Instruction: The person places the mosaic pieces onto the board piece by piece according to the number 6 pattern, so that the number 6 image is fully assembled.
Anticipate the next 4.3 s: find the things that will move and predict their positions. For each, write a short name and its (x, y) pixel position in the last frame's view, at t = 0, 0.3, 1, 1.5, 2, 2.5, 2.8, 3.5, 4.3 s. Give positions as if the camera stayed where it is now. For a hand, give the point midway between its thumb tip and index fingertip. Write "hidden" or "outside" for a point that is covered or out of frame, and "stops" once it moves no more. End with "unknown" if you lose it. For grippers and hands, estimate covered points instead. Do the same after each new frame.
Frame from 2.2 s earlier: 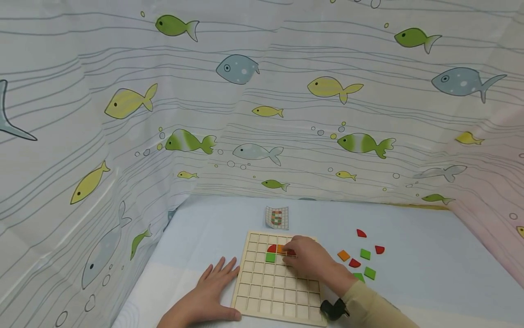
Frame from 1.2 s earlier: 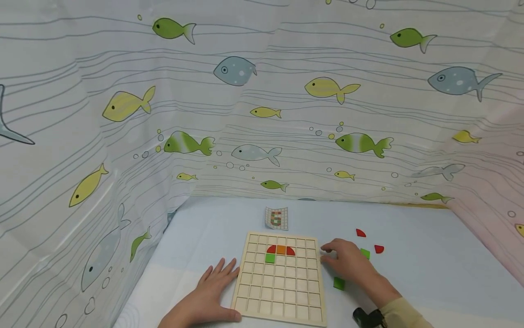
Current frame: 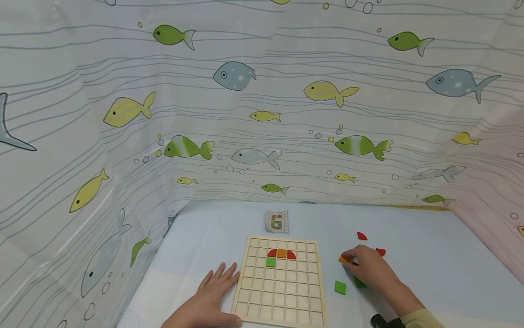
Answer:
orange square tile: (344, 260) (344, 260) (324, 258) (306, 261) (291, 265) (280, 268) (274, 269) (269, 271) (270, 271)
right hand: (340, 264) (339, 265) (319, 262) (300, 264) (286, 268) (274, 271) (268, 272) (263, 276) (269, 273)

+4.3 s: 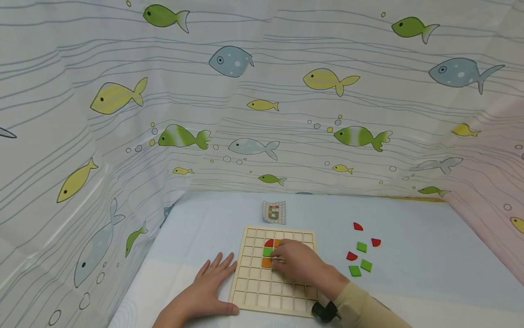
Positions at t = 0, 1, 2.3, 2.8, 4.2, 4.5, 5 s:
green square tile: (355, 271) hidden (357, 272) (356, 272) (315, 265) (303, 261) (288, 263)
right hand: (266, 265) (307, 264) (350, 276) (349, 276) (307, 267) (297, 265) (280, 266)

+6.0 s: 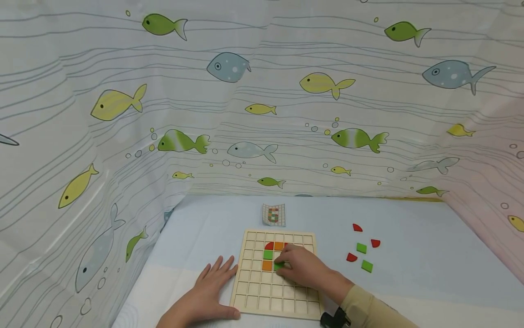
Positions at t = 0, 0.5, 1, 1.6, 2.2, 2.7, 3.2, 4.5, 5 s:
red quarter-circle tile: (357, 228) (357, 228) (357, 228) (357, 228) (357, 228) (357, 227) (358, 226) (343, 230) (330, 237)
right hand: (271, 270) (271, 271) (274, 270) (296, 261) (326, 240) (350, 229) (353, 232) (337, 237) (323, 243)

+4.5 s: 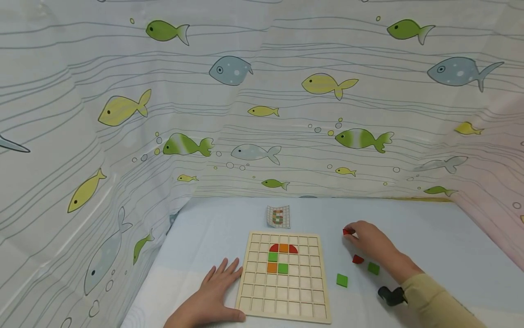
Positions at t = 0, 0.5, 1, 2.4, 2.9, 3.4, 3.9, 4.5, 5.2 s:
red quarter-circle tile: (348, 231) (334, 238) (317, 251) (293, 268) stops
right hand: (342, 238) (328, 245) (310, 257) (285, 273) (291, 271) (310, 269) (333, 266) (362, 266) (369, 273)

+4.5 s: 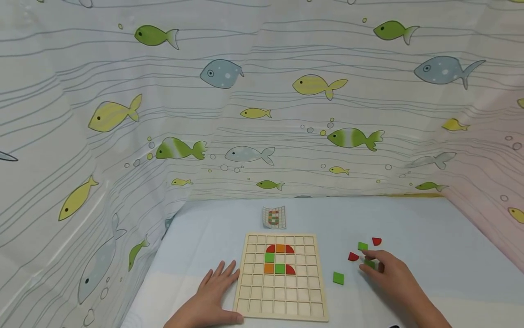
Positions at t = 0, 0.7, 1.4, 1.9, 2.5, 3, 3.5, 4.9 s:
green square tile: (369, 264) (369, 264) (367, 266) (358, 266) (339, 272) (323, 278) (310, 280) (292, 280)
right hand: (357, 263) (365, 270) (363, 270) (353, 270) (335, 277) (317, 283) (303, 284) (285, 285)

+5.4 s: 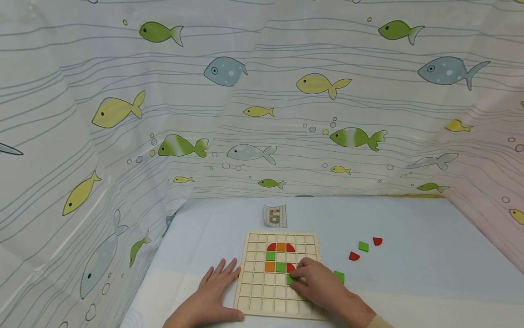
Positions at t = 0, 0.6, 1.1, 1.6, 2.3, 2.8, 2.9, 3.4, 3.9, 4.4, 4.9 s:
red quarter-circle tile: (354, 256) (354, 256) (354, 256) (354, 256) (354, 256) (354, 256) (354, 256) (355, 258) (355, 260) (352, 260) (344, 262)
right hand: (285, 284) (288, 284) (295, 280) (309, 273) (337, 257) (345, 260) (345, 261) (345, 263) (346, 266) (343, 265) (335, 266)

